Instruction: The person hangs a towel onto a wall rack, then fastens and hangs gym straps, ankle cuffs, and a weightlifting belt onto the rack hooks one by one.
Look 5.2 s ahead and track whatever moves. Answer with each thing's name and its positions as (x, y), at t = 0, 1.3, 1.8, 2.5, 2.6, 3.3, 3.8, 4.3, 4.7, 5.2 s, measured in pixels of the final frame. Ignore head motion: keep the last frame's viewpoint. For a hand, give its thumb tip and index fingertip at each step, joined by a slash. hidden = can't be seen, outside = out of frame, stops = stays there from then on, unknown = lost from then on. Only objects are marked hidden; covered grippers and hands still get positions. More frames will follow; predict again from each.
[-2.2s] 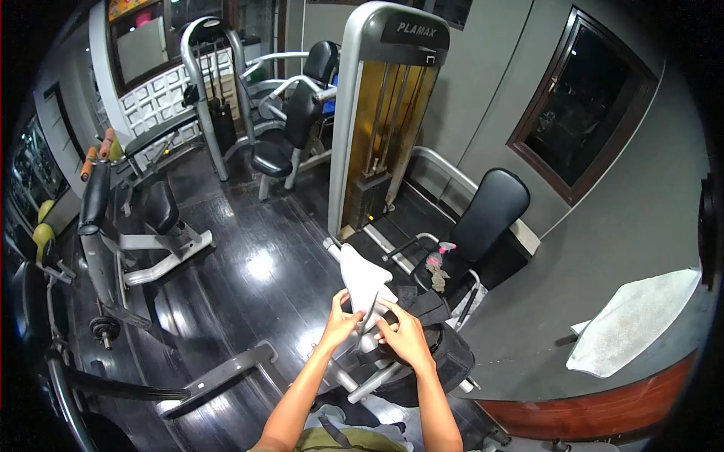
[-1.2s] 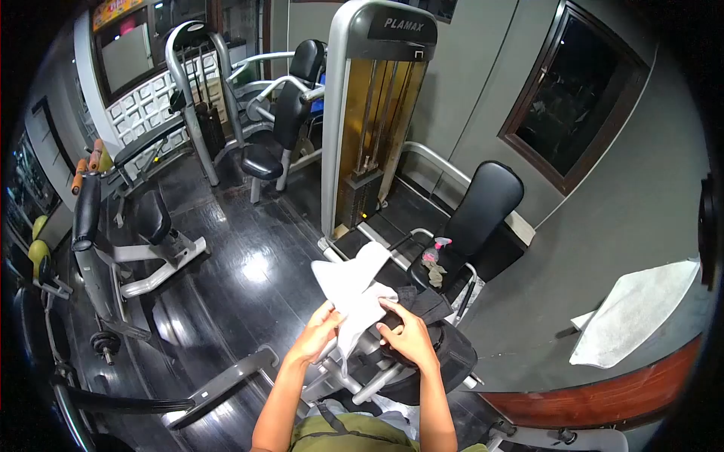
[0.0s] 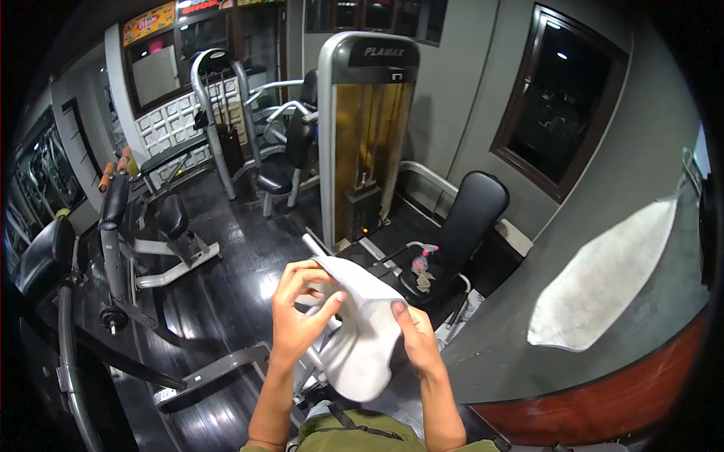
white towel with grey trim: (362, 328) (613, 371) (630, 300) (637, 241) (636, 238) (632, 250) (629, 258) (608, 254) (597, 280) (597, 280)
black padded strap with metal ring: (375, 279) (375, 279) (375, 279) (375, 279) (375, 279) (375, 279) (375, 279) (375, 279) (375, 279) (351, 286)
left hand: (343, 296)/(331, 274) (627, 314)/(625, 306) (664, 236)/(654, 230) (684, 169)/(682, 166) (684, 168)/(682, 164) (675, 179)/(675, 173) (641, 218)/(633, 208) (538, 291)/(533, 267) (436, 306)/(432, 290) (351, 295)/(343, 280)
right hand: (396, 300)/(372, 308) (632, 338)/(639, 324) (667, 237)/(667, 225) (686, 180)/(694, 174) (683, 179)/(692, 173) (674, 190)/(682, 183) (611, 267)/(625, 246) (516, 336)/(534, 310) (424, 327)/(433, 304) (356, 305)/(362, 278)

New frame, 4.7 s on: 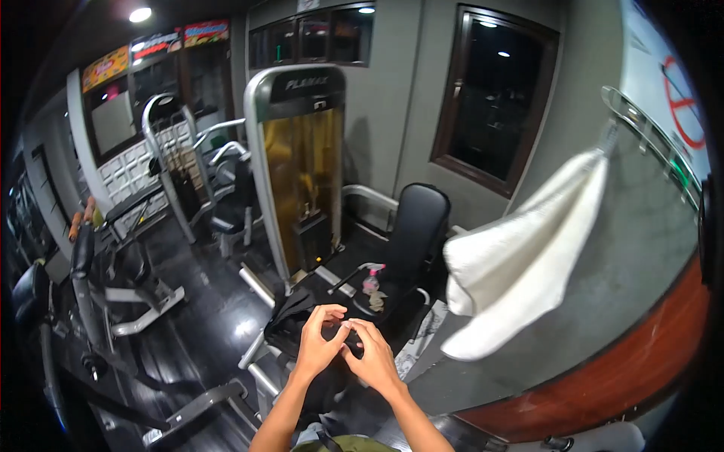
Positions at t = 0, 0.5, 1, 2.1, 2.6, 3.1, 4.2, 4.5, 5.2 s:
black padded strap with metal ring: (294, 314) (273, 307) (269, 314) (254, 311) (270, 315) (297, 324) (300, 330) (306, 329) (319, 325)
left hand: (348, 323)/(342, 307) (279, 321)/(271, 308) (266, 321)/(269, 322) (250, 314)/(262, 310) (268, 327)/(269, 319) (297, 353)/(299, 346) (296, 345)/(303, 336) (300, 343)/(300, 334) (307, 336)/(308, 325)
right hand: (341, 344)/(348, 321) (285, 329)/(287, 304) (291, 326)/(290, 304) (275, 361)/(283, 347) (295, 349)/(303, 339) (304, 345)/(309, 337) (325, 366)/(339, 341) (328, 367)/(341, 342) (337, 348)/(344, 331)

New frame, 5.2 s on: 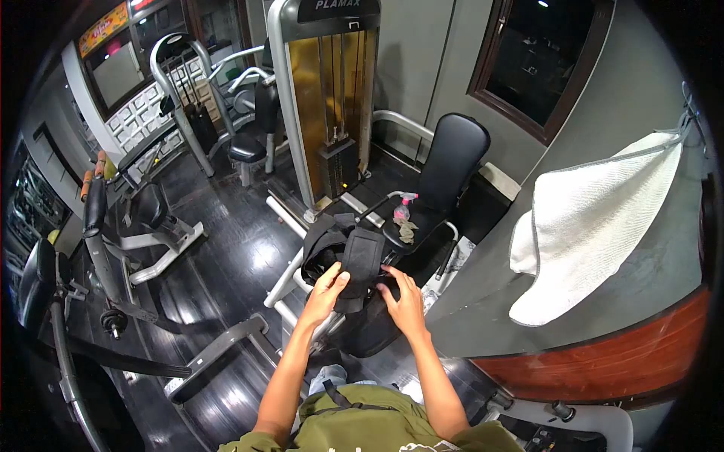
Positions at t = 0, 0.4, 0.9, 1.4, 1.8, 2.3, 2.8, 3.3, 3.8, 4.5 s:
black padded strap with metal ring: (362, 260) (351, 255) (358, 261) (352, 254) (355, 248) (350, 252) (363, 249) (358, 234) (327, 248) (360, 268)
wide black weightlifting belt: (379, 320) (379, 320) (380, 308) (385, 312) (389, 314) (390, 316) (390, 315) (394, 314) (394, 301) (381, 316)
left hand: (348, 272)/(346, 259) (343, 268)/(338, 254) (368, 282)/(361, 269) (368, 279)/(359, 266) (369, 273)/(361, 257) (365, 262)/(362, 255) (383, 258)/(379, 250) (365, 241)/(366, 234) (337, 257)/(332, 241) (364, 271)/(367, 250)
right hand: (378, 286)/(386, 266) (383, 277)/(384, 271) (375, 305)/(394, 266) (378, 309)/(397, 277) (382, 319)/(397, 282) (392, 302)/(405, 283) (401, 299)/(427, 286) (411, 306)/(431, 284) (418, 289)/(428, 268) (385, 275)/(396, 267)

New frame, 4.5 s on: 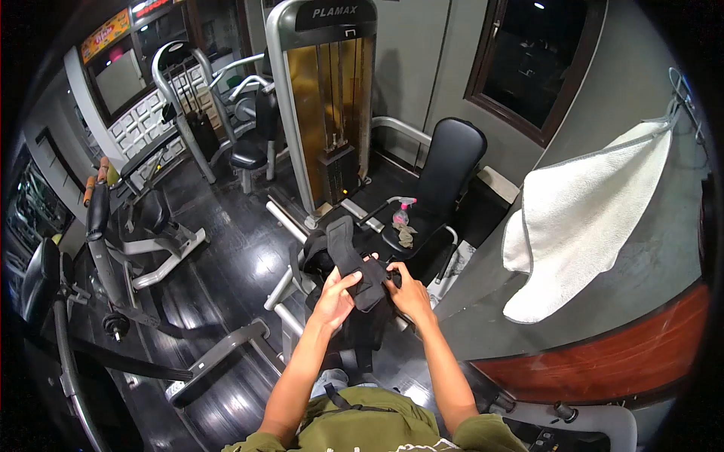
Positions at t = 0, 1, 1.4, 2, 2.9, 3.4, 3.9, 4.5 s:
black padded strap with metal ring: (356, 269) (470, 320) (557, 358) (596, 383) (668, 274) (679, 194) (673, 183) (668, 214)
left hand: (359, 271)/(363, 252) (459, 351)/(471, 317) outside/(507, 443) (631, 368)/(626, 365) (701, 238)/(695, 233) unknown
right hand: (381, 277)/(393, 269) (558, 336)/(548, 329) (637, 329)/(624, 331) (648, 363)/(640, 355) unknown

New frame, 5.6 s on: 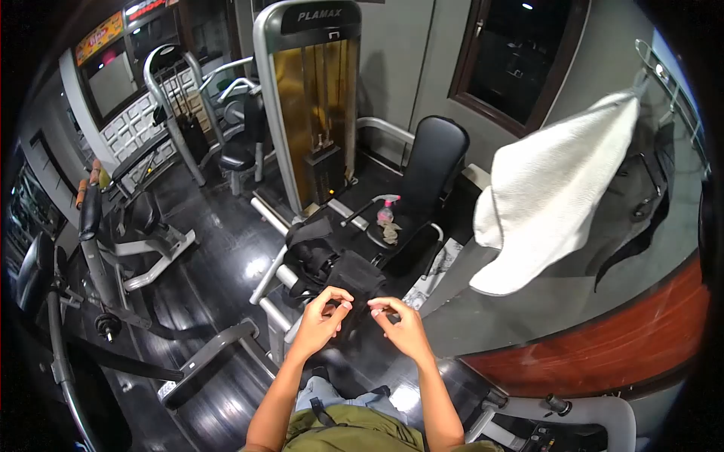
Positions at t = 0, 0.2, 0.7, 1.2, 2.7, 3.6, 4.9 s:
wide black weightlifting belt: (356, 282) (350, 288) (348, 291) (346, 316) (356, 319) (352, 314) (345, 313)
left hand: (349, 303)/(349, 297) (325, 293)/(327, 285) (324, 285)/(326, 274) (333, 288)/(331, 279) (328, 270)/(329, 268) (326, 269)/(327, 266) (334, 284)/(328, 276)
right hand: (374, 310)/(372, 301) (360, 299)/(376, 286) (349, 306)/(378, 289) (366, 300)/(388, 284) (386, 296)/(403, 284) (387, 290)/(395, 269) (345, 277)/(346, 267)

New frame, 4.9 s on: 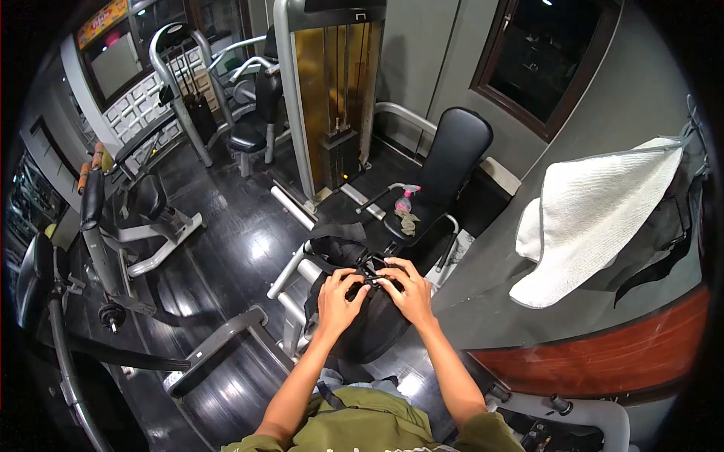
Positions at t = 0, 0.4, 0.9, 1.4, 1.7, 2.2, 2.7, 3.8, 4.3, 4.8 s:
black padded strap with metal ring: (353, 282) (350, 284) (362, 290) (358, 295) (363, 298) (400, 341) (552, 375) (651, 359) hidden (700, 215)
wide black weightlifting belt: (379, 316) (381, 307) (391, 311) (393, 316) (397, 314) (418, 308) (418, 308) hidden hidden hidden
left hand: (367, 285)/(360, 276) (368, 286)/(363, 281) (365, 284)/(361, 276) (354, 274)/(358, 275) (351, 276)/(356, 279) (383, 290)/(397, 290) (541, 350)/(526, 360) (660, 338)/(654, 331) unknown
right hand: (380, 280)/(382, 269) (374, 304)/(401, 264) (385, 298)/(415, 260) (384, 302)/(403, 268) (382, 305)/(399, 268) (427, 348)/(445, 320) (582, 370)/(581, 366) (679, 334)/(679, 325) unknown

